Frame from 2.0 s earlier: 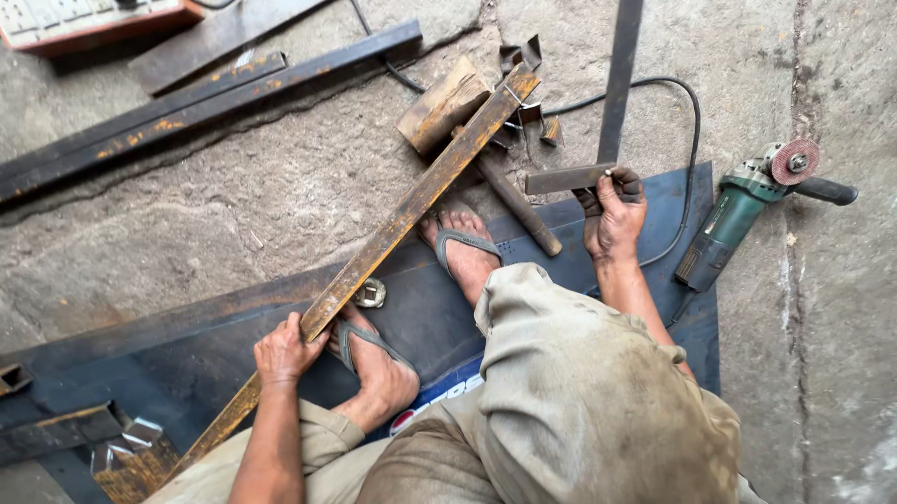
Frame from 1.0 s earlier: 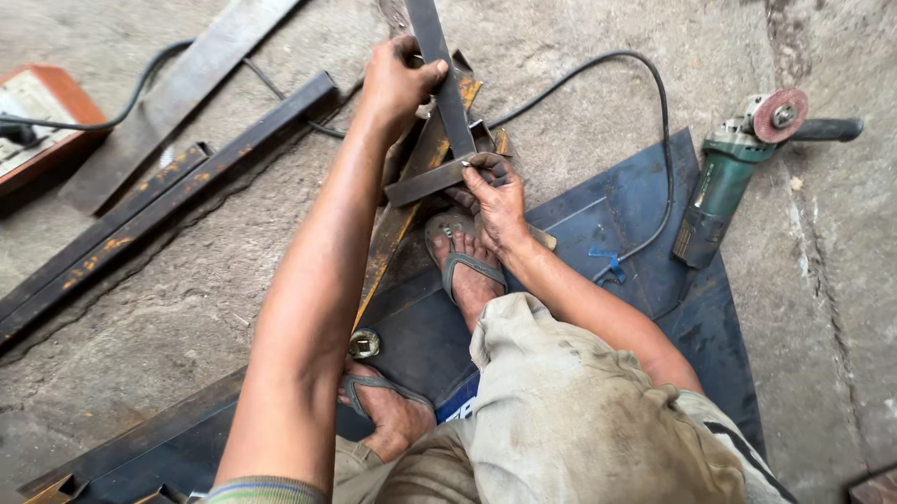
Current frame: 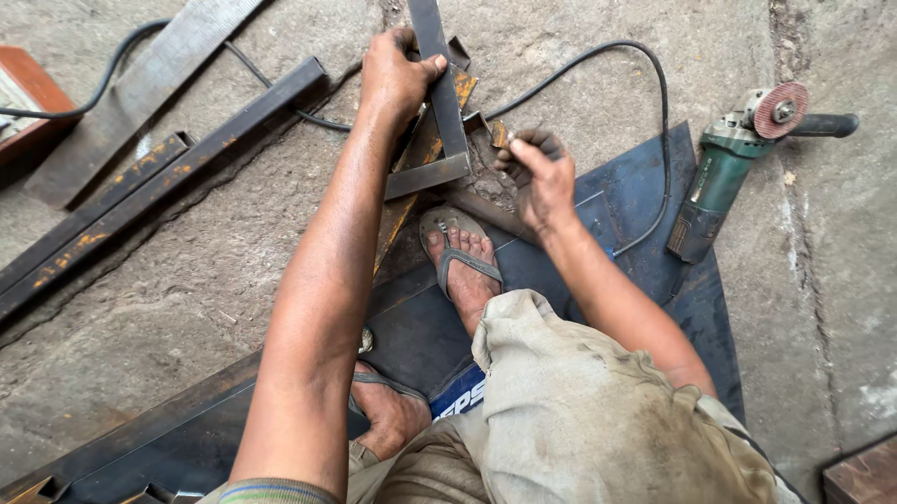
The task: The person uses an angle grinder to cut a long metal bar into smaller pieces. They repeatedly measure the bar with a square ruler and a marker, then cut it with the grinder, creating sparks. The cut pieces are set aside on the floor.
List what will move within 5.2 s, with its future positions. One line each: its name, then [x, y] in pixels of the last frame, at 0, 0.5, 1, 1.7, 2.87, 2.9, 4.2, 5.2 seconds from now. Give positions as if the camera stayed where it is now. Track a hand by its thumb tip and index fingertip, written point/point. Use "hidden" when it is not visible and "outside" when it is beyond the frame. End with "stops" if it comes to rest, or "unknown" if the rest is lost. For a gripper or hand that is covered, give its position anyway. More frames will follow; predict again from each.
small white chalk marker: [510, 137] [494, 88] [489, 94] [444, 64] [482, 129] [483, 122] [465, 100] [439, 75]
right hand: [514, 141]/[516, 134] [504, 94]/[504, 85] [496, 98]/[495, 90] [447, 64]/[447, 59] [488, 135]/[490, 127] [488, 129]/[490, 122] [471, 97]/[471, 96] [439, 76]/[444, 73]

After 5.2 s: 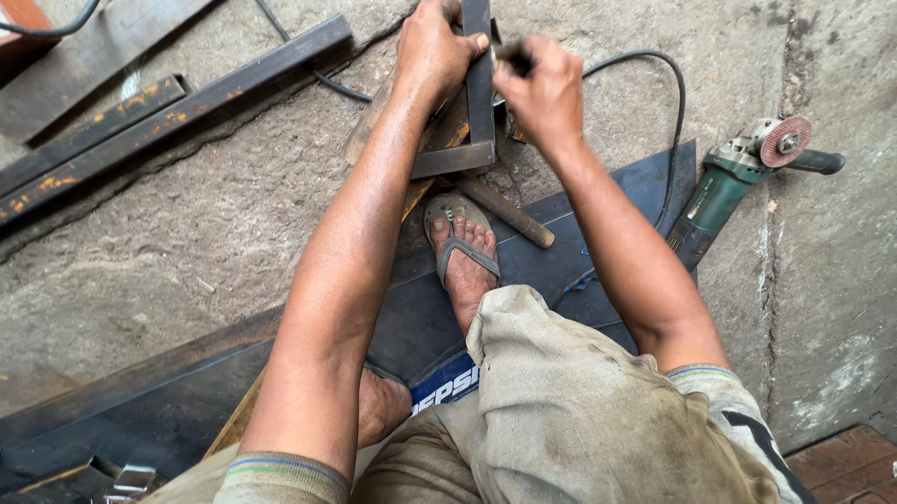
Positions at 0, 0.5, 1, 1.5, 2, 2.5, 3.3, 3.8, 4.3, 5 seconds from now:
long rusty angle iron bar: [413, 197] [413, 197] [413, 197] [370, 251] [380, 242] [374, 248] [377, 249] [382, 252] [369, 289] [369, 289]
small steel try square: [479, 104] [477, 107] [671, 106] [702, 84] stops
green angle grinder: [720, 195] [720, 195] [720, 195] [720, 195] [720, 195] [720, 195] [720, 195] [720, 195] [814, 161] [788, 144]
wooden mallet: [498, 207] [498, 207] [498, 207] [403, 109] [415, 83] [411, 90] [413, 79] stops
small white chalk marker: [493, 60] [486, 133] [676, 132] hidden hidden hidden hidden hidden hidden hidden
left hand: [482, 41]/[461, 18] [484, 46]/[461, 21] [397, 226]/[348, 193] [394, 254]/[358, 236] [402, 245]/[367, 226] [396, 253]/[361, 233] [401, 250]/[367, 232] [399, 255]/[359, 236] [320, 385]/[267, 376] [609, 195]/[632, 165]
right hand: [494, 61]/[499, 59] [488, 139]/[492, 128] [678, 136]/[686, 130] [480, 204]/[508, 197] [481, 201]/[504, 195] [486, 201]/[507, 187] [489, 194]/[506, 170] [630, 205]/[666, 185] [777, 175]/[799, 170] [724, 226]/[732, 180]

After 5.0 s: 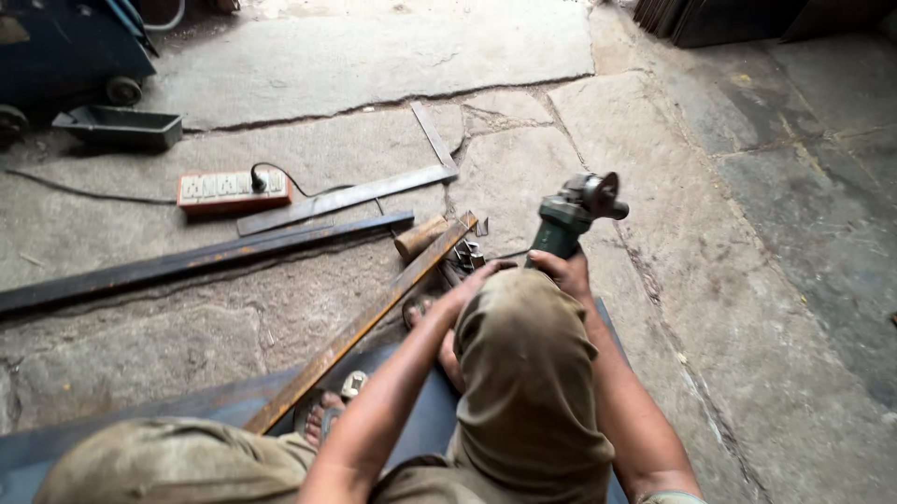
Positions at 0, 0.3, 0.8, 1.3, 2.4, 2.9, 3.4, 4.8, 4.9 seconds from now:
long rusty angle iron bar: [362, 325] [362, 325] [362, 325] [362, 325] [342, 329] [344, 328] [344, 327] [334, 342] [334, 342]
green angle grinder: [561, 232] [515, 200] [534, 257] [523, 257] [504, 259] stops
left hand: [499, 270]/[514, 264] [517, 279]/[500, 241] [522, 336]/[516, 294] [486, 325]/[475, 300] [416, 294]/[393, 284] stops
right hand: [534, 253]/[540, 244] [497, 217]/[504, 207] [526, 254]/[519, 251] [506, 263]/[515, 257] [485, 269]/[503, 253] stops

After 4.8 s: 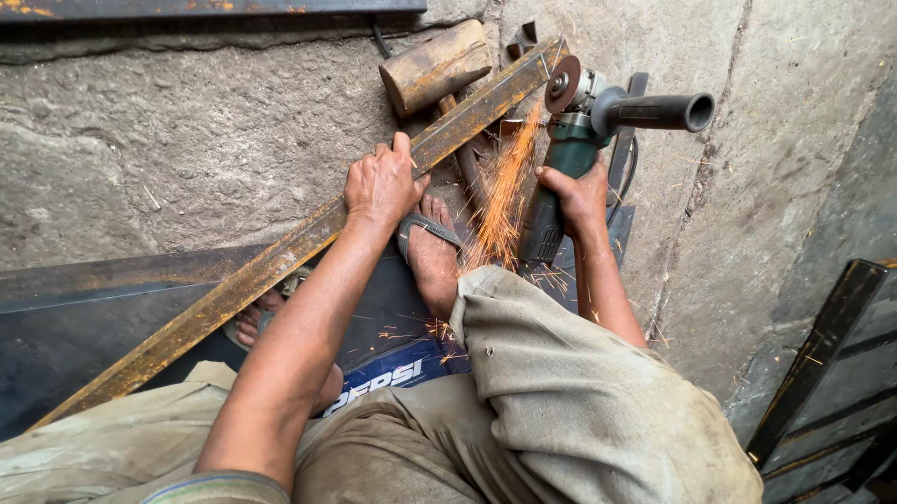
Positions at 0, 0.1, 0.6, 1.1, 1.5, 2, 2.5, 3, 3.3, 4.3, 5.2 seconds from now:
green angle grinder: [568, 157] [569, 156] [572, 153] [572, 152] [574, 151] [576, 148] [579, 144] [583, 138] [585, 138] [590, 132] [600, 148]
right hand: [542, 172]/[571, 147] [543, 172]/[571, 147] [544, 169]/[572, 142] [545, 168]/[572, 142] [547, 167]/[575, 142] [550, 165]/[576, 138] [550, 161]/[578, 136] [554, 157]/[583, 131] [560, 155]/[590, 128] [562, 150]/[593, 123] [572, 161]/[600, 136]

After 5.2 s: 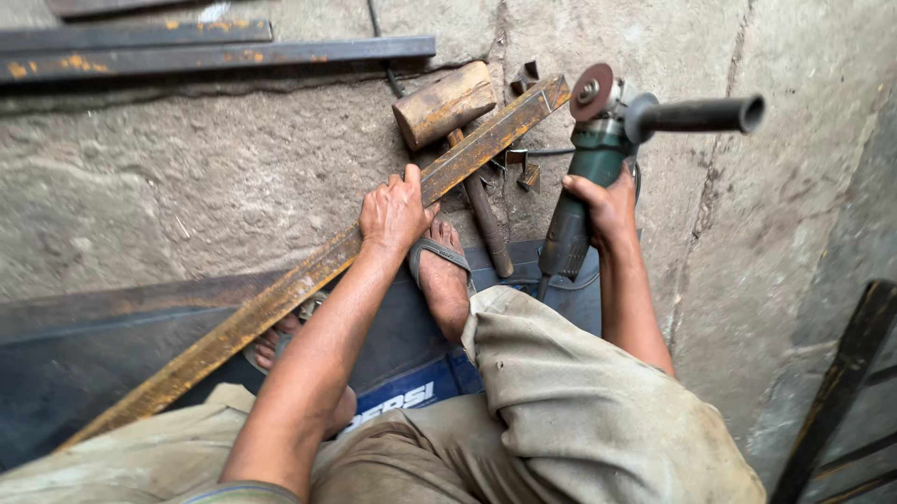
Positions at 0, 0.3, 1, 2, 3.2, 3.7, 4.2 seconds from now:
long rusty angle iron bar: [317, 272] [333, 261] [373, 240] [373, 240] [241, 307] [183, 282] [201, 297]
green angle grinder: [593, 168] [603, 207] [617, 194] [665, 258] hidden hidden [649, 315]
left hand: [439, 209]/[409, 184] [439, 207]/[405, 165] [559, 278]/[564, 266] [417, 256]/[438, 210] [275, 321]/[272, 307] [246, 260]/[245, 255] [88, 302]/[62, 267]
right hand: [567, 181]/[593, 157] [582, 219]/[599, 196] [598, 194]/[602, 188] [638, 256]/[646, 256] [517, 250]/[530, 222] [537, 295]/[549, 274] [459, 253]/[442, 228]

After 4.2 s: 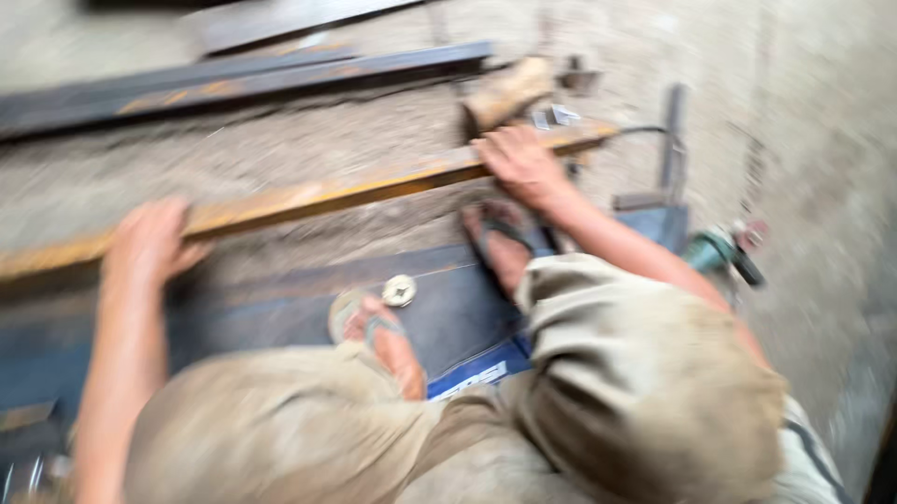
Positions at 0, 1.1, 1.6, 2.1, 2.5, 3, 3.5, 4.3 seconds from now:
long rusty angle iron bar: [287, 204] [351, 171] [366, 144] [341, 143] [347, 138] [341, 152] [374, 127] [374, 127]
small steel try square: hidden [632, 162] [592, 147] [592, 147] [595, 143] [642, 153] [522, 103] [526, 103]
left hand: [199, 232]/[182, 204] [211, 238]/[209, 193] [418, 188]/[427, 168] [431, 163]/[423, 110] [425, 155]/[424, 107] [432, 168]/[413, 137] [489, 164]/[495, 118] [503, 146]/[528, 127]
right hand: [495, 160]/[478, 135] [627, 176]/[646, 172] [632, 144]/[644, 142] [653, 146]/[648, 145] [594, 177]/[619, 175] [639, 191]/[648, 189] [533, 143]/[536, 144] [573, 203]/[563, 199]

